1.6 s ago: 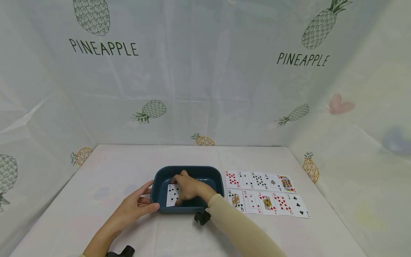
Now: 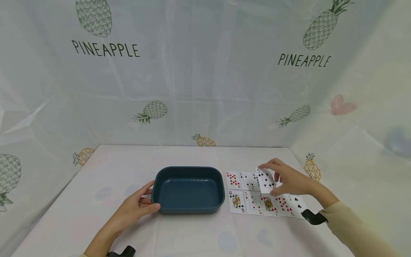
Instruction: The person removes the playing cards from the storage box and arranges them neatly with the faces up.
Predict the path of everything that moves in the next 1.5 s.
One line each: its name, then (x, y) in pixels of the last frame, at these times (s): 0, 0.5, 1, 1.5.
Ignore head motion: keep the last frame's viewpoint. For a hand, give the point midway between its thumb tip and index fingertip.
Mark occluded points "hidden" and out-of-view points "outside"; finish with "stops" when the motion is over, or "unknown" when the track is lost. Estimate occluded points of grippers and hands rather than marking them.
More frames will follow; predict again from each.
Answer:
five of spades playing card: (266, 181) (305, 196) (314, 204) (315, 206)
right hand: (267, 183) (306, 200) (316, 206) (315, 209)

